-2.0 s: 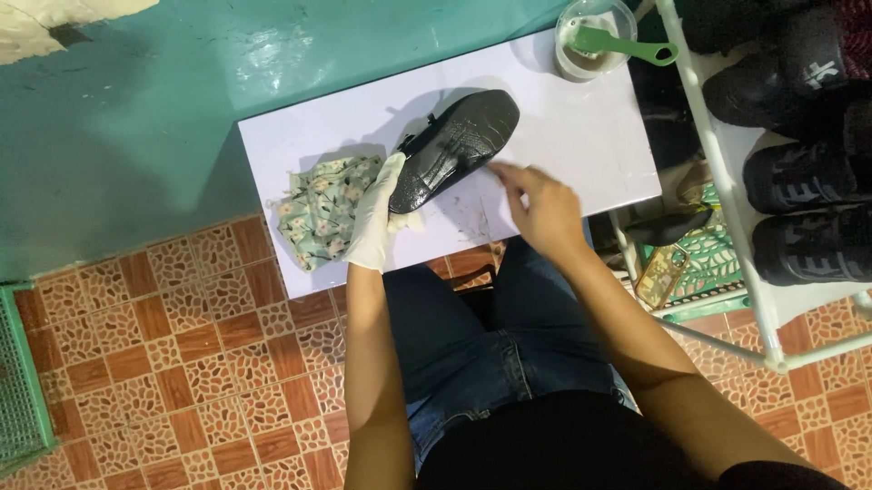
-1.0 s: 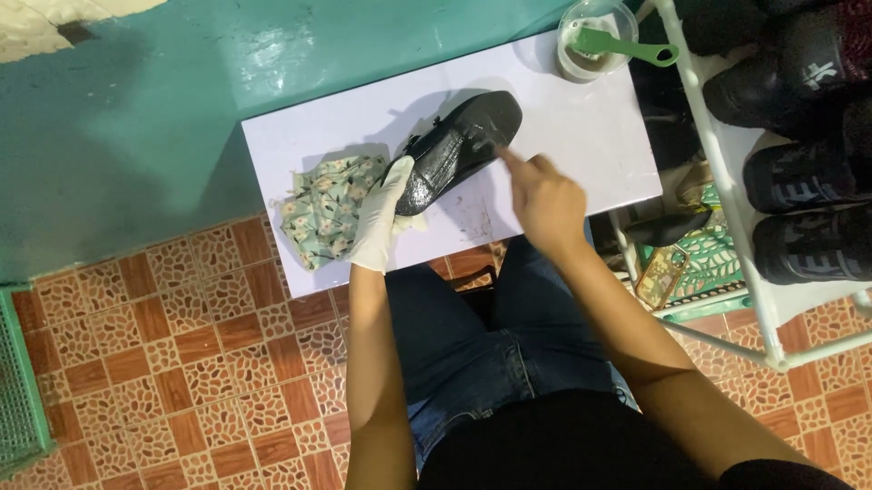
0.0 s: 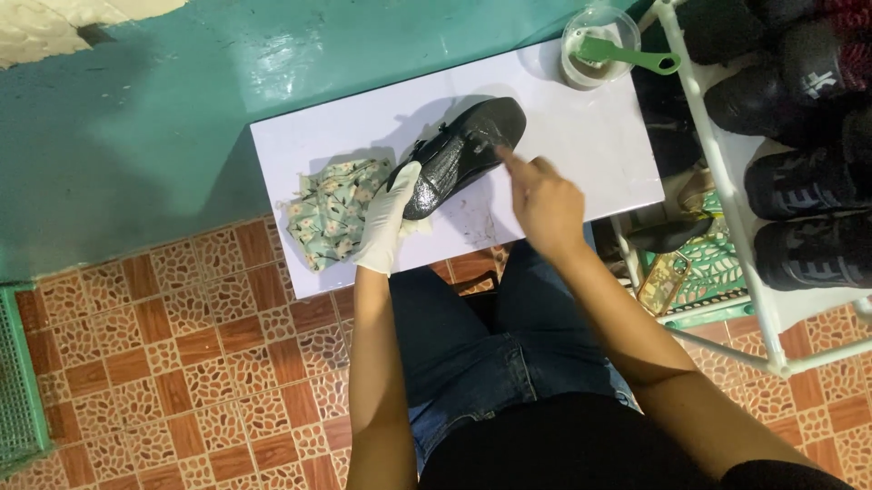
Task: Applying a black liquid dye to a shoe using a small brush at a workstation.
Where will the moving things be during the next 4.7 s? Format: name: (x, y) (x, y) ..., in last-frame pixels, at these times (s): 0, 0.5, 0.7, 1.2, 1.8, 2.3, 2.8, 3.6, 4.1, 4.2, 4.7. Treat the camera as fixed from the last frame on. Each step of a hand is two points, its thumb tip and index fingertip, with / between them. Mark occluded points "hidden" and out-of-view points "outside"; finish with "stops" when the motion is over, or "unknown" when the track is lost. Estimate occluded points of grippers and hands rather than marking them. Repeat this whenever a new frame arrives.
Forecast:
black shoe: (462, 155) (464, 155) (462, 155) (460, 156) (467, 167) (446, 157) (428, 136) (435, 147) stops
small black brush: (496, 147) (456, 193) (496, 152) (461, 204) (515, 167) (476, 179) (464, 154) stops
green floral cloth: (335, 212) (335, 212) (335, 212) (335, 212) (335, 212) (335, 212) (367, 208) (486, 214) (446, 224) (421, 249) (312, 195)
left hand: (435, 151)/(411, 175) (436, 147)/(415, 172) (432, 149)/(413, 171) (408, 165)/(407, 167) (416, 184)/(422, 206) (394, 179)/(358, 191) (384, 202)/(332, 193) (505, 232)/(477, 245) (462, 230)/(437, 238) (443, 245)/(415, 256) (308, 204)/(286, 212)
right hand: (516, 179)/(499, 160) (498, 207)/(485, 200) (527, 189)/(510, 168) (501, 219)/(487, 212) (543, 204)/(527, 186) (518, 204)/(495, 184) (496, 180)/(478, 163) (498, 171)/(479, 161) (500, 180)/(479, 168) stops

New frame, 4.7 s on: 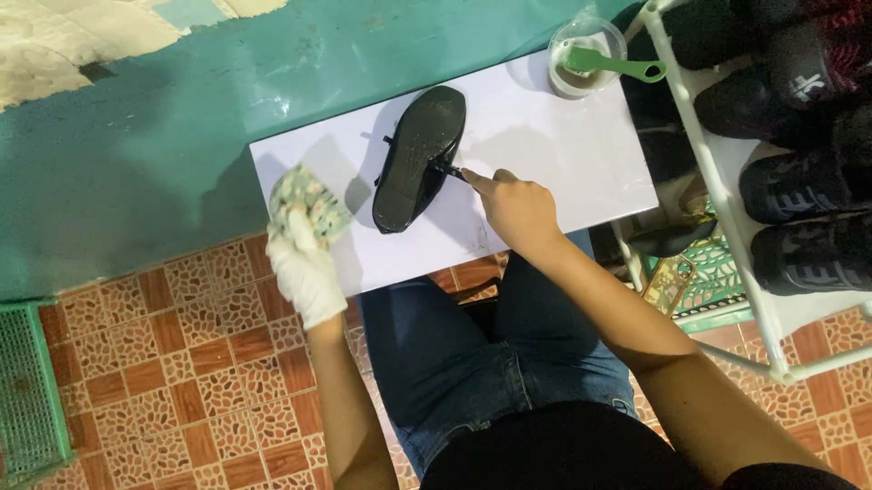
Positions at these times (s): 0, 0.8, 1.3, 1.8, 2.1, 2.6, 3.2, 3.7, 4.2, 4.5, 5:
black shoe: (420, 159) (440, 156) (453, 174) stops
small black brush: (454, 171) (463, 177) (513, 175) (505, 181) (507, 183) (491, 182) (504, 168) (538, 131) (587, 74) (631, 25) (574, 88)
green floral cloth: (308, 210) (306, 189) stops
left hand: (303, 219)/(283, 227) (438, 200)/(397, 169) (431, 222)/(408, 185) (428, 228)/(412, 189) (430, 227)/(414, 189) (442, 230)/(415, 184) (432, 230)/(416, 186) (430, 231)/(417, 183) (435, 230)/(418, 181) stops
right hand: (489, 193)/(470, 181) (505, 198)/(485, 179) (520, 195)/(508, 175) (516, 190)/(500, 173) (518, 193)/(500, 178) (509, 194)/(494, 175) (514, 179)/(500, 158) (558, 150)/(548, 131) (603, 79)/(592, 68) (672, 56)/(652, 27) (593, 121)/(575, 96)

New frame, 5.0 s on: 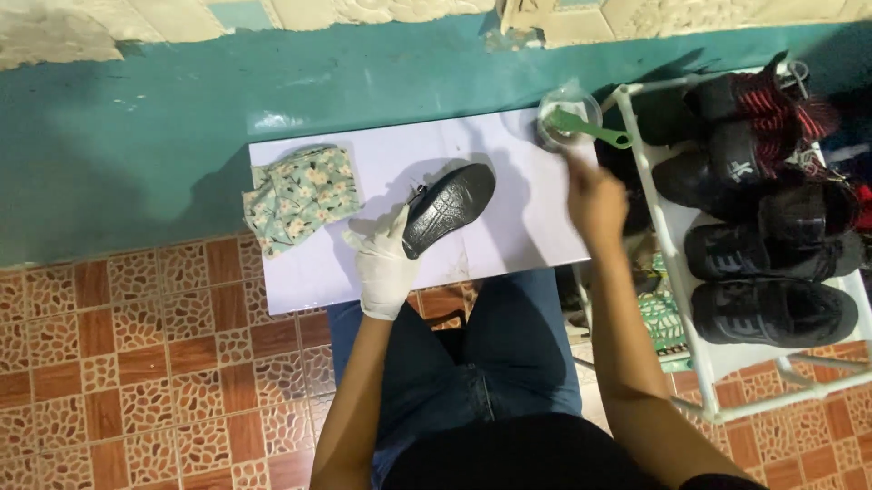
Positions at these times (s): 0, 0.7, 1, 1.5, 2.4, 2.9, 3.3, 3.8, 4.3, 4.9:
small black brush: (561, 148) (502, 198) (481, 220) (507, 198) (470, 230) (456, 240) (450, 246) (485, 216) (476, 222) (452, 242)
right hand: (574, 178)/(562, 155) (512, 221)/(501, 205) (500, 238)/(486, 222) (525, 229)/(510, 207) (496, 252)/(484, 236) (490, 260)/(473, 244) (484, 265)/(465, 248) (504, 244)/(484, 222) (493, 250)/(475, 228) (480, 258)/(459, 239)

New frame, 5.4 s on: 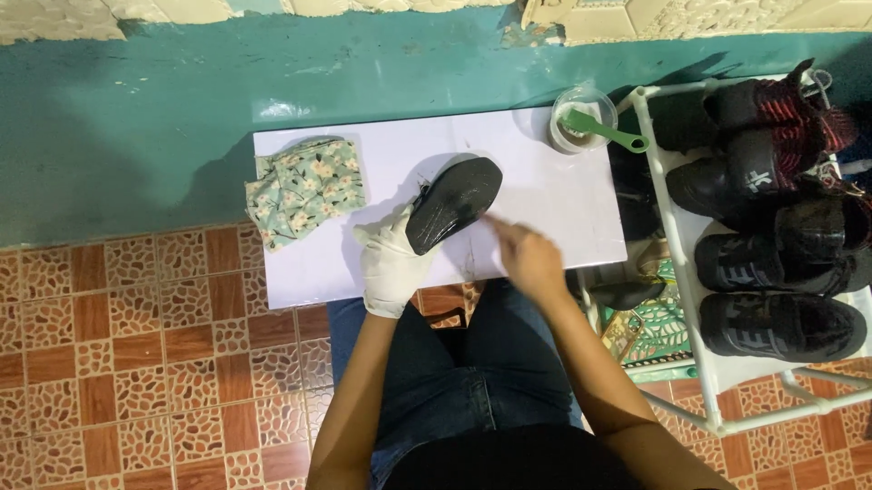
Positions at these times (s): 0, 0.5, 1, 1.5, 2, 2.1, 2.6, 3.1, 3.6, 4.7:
small black brush: (485, 218) (498, 194) (477, 198) (474, 195) (480, 188) (503, 182) (574, 135) (647, 75) (503, 194) (507, 183)
right hand: (497, 242)/(483, 226) (514, 220)/(498, 200) (496, 226)/(479, 207) (494, 215)/(481, 202) (496, 209)/(480, 193) (516, 196)/(499, 178) (589, 145)/(579, 136) (657, 135)/(655, 107) (527, 209)/(510, 194) (527, 209)/(515, 188)

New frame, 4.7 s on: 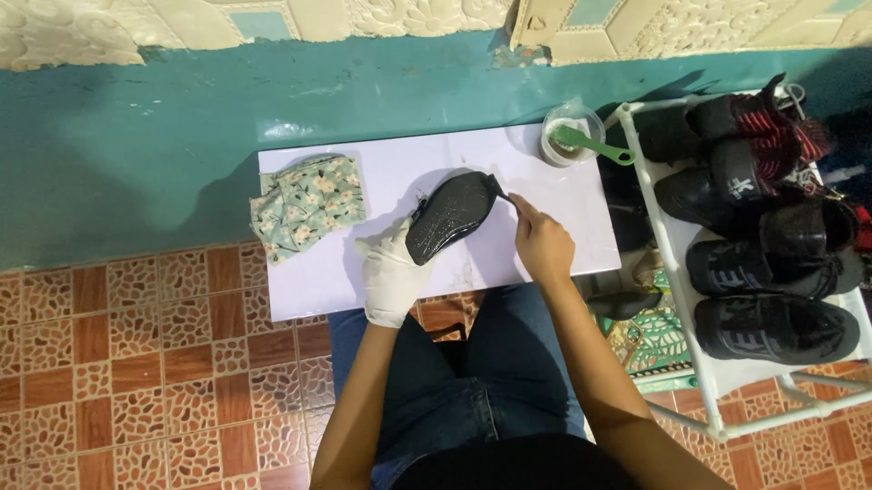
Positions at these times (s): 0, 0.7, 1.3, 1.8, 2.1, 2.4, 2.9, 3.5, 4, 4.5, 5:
small black brush: (504, 195) (496, 216) (493, 212) (477, 227) (497, 202) (474, 219) (447, 229) (436, 223) (573, 133) (584, 134) (593, 129)
right hand: (524, 219)/(512, 199) (519, 244)/(504, 224) (512, 237)/(499, 221) (493, 248)/(479, 232) (511, 223)/(497, 207) (486, 235)/(482, 229) (469, 242)/(451, 231) (466, 241)/(445, 225) (587, 157)/(581, 142) (607, 150)/(598, 137) (608, 172)/(602, 147)

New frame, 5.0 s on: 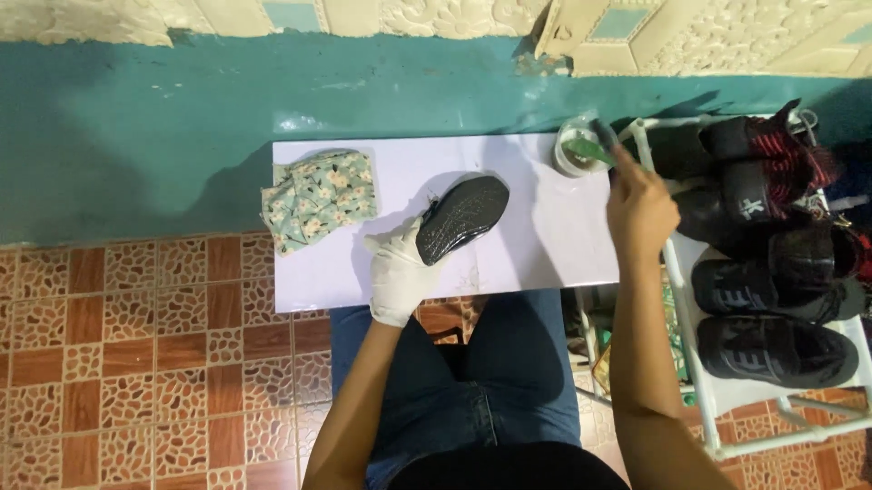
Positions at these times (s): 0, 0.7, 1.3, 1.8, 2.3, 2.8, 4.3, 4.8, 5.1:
small black brush: (606, 137) (500, 213) (477, 236) (489, 228) (441, 209) (502, 220) (525, 220) (540, 221) (524, 239)
green floral cloth: (319, 200) (319, 200) (319, 200) (319, 200) (319, 200) (319, 200) (319, 200) (325, 198) (359, 175)
left hand: (457, 256)/(420, 220) (454, 257)/(423, 221) (446, 257)/(421, 221) (451, 259)/(419, 222) (455, 254)/(421, 223) (457, 255)/(424, 220) (455, 254)/(423, 221) (369, 225)/(348, 171) (404, 202)/(401, 171)
right hand: (619, 181)/(614, 156) (518, 238)/(504, 222) (501, 262)/(486, 240) (515, 243)/(498, 232) (475, 221)/(455, 212) (527, 233)/(513, 223) (546, 232)/(531, 217) (552, 232)/(542, 215) (528, 256)/(520, 236)

